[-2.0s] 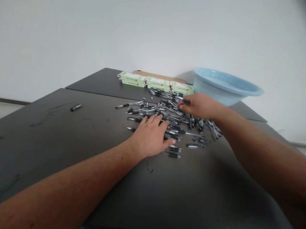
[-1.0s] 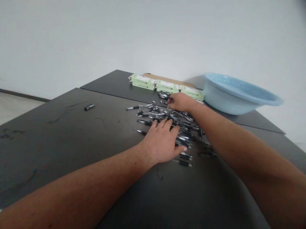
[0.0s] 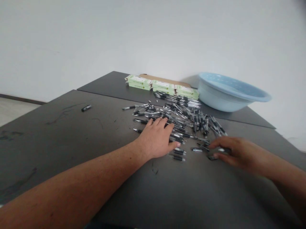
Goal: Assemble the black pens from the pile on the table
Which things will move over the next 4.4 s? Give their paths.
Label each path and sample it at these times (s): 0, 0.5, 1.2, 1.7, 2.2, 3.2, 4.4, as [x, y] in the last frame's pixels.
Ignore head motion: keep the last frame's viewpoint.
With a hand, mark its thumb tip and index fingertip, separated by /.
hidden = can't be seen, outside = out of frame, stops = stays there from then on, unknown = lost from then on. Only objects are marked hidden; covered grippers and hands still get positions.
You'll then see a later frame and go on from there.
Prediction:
black pen with silver tip: [227, 151] [171, 101] [155, 100] [154, 98] [151, 102] [150, 103] [147, 97]
right hand: [214, 154]/[207, 149] [168, 108]/[167, 108] [156, 108]/[155, 107] [153, 105]/[154, 105] [151, 109]/[151, 109] [150, 109]/[150, 110] [146, 105]/[146, 106]

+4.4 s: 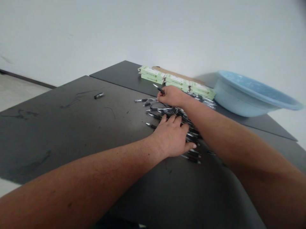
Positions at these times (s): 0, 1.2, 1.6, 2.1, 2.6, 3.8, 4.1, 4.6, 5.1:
black pen with silver tip: [161, 91] [208, 112] [209, 120] [222, 117] [236, 120] [253, 154] [261, 156] [277, 140] [272, 133]
left hand: [196, 144]/[186, 126] [194, 142]/[186, 123] [192, 142]/[189, 120] [193, 142]/[190, 120] [192, 141]/[190, 121] [190, 140]/[188, 120] [190, 139]/[187, 120] [189, 138]/[185, 120] [193, 130]/[188, 120]
right hand: [159, 99]/[159, 101] [201, 120]/[202, 121] [204, 126]/[204, 126] [208, 124]/[209, 125] [218, 124]/[218, 125] [243, 160]/[235, 152] [252, 163]/[239, 151] [262, 147]/[254, 137] [259, 140]/[249, 131]

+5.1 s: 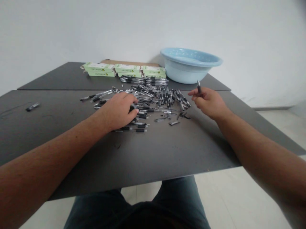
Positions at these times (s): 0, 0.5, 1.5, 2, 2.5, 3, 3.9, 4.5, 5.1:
black pen with silver tip: [199, 90] [176, 81] [171, 109] [169, 104] [165, 109] [164, 110] [190, 108] [190, 108] [180, 100]
clear pen cap: hidden hidden hidden hidden [152, 114] [152, 115] [146, 114] stops
small black pen clip: [185, 116] [185, 116] [185, 116] [185, 116] [185, 116] [185, 116] [185, 116] [186, 113] [172, 112]
left hand: [138, 109]/[137, 102] [126, 95]/[127, 94] [137, 109]/[137, 109] [139, 110]/[139, 110] [151, 117]/[154, 112] [149, 118]/[150, 116] [145, 116]/[145, 115] [145, 116]/[145, 116] [147, 116]/[147, 115]
right hand: [193, 99]/[188, 95] [174, 92]/[169, 91] [169, 114]/[170, 113] [167, 108]/[166, 106] [156, 117]/[158, 116] [155, 117]/[160, 115] [190, 119]/[192, 117] [192, 116]/[193, 116] [175, 114]/[174, 113]

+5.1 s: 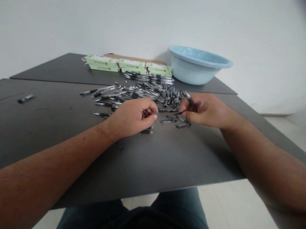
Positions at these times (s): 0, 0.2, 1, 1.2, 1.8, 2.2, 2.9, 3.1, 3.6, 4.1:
black pen with silver tip: [191, 102] [182, 111] [181, 111] [179, 113] [180, 112] [180, 112] [178, 112] stops
clear pen cap: [155, 114] [157, 115] [156, 107] [159, 110] stops
small black pen clip: [179, 113] [172, 119] [169, 117] stops
left hand: [154, 117]/[154, 115] [155, 117]/[158, 116] [157, 106]/[153, 105] [159, 111]/[155, 109] [157, 117]/[153, 114] [157, 116]/[157, 108] [157, 113]/[160, 109] [157, 114]/[160, 110] [157, 116]/[155, 113] [159, 116]/[157, 112]
right hand: [184, 116]/[183, 115] [179, 120]/[175, 120] [174, 119]/[172, 118] [173, 120]/[170, 118] stops

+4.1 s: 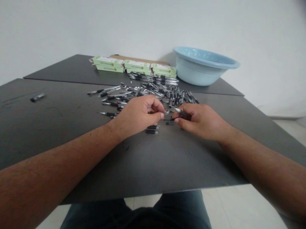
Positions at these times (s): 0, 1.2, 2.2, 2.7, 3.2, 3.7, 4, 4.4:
black pen with silver tip: [183, 114] [185, 115] [188, 114] [190, 113] [187, 113] [186, 115] [188, 112] [185, 117]
clear pen cap: [165, 113] [168, 119] [169, 119] [168, 118] [169, 120] [169, 119] [170, 117] [168, 113]
left hand: [164, 116]/[162, 113] [166, 121]/[165, 119] [167, 123]/[166, 121] [167, 121]/[166, 119] [168, 122]/[165, 118] [167, 123]/[168, 116] [167, 121]/[172, 116] [167, 113]/[164, 108]
right hand: [179, 120]/[175, 120] [172, 121]/[173, 119] [172, 122]/[174, 119] [174, 119]/[169, 119] [173, 121]/[170, 119] [173, 119]/[175, 119] [174, 117]/[178, 116] [173, 121]/[171, 120]

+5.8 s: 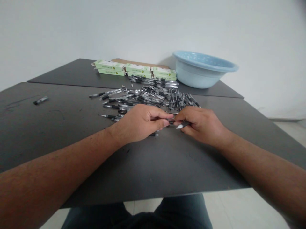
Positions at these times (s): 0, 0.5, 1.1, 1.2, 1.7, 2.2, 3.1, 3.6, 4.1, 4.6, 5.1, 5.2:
clear pen cap: [171, 120] [171, 119] [171, 121] [171, 122] [171, 122] [170, 120] [171, 121] [171, 123] [171, 124] [168, 128] [171, 121] [171, 121]
left hand: [168, 123]/[173, 117] [168, 121]/[175, 116] [168, 124]/[174, 118] [168, 126]/[174, 119] [167, 126]/[172, 121] [166, 121]/[174, 117] [167, 125]/[175, 119] [167, 127]/[174, 122] [170, 134]/[176, 122] [165, 128]/[170, 127] [168, 129]/[175, 119] [167, 129]/[175, 118]

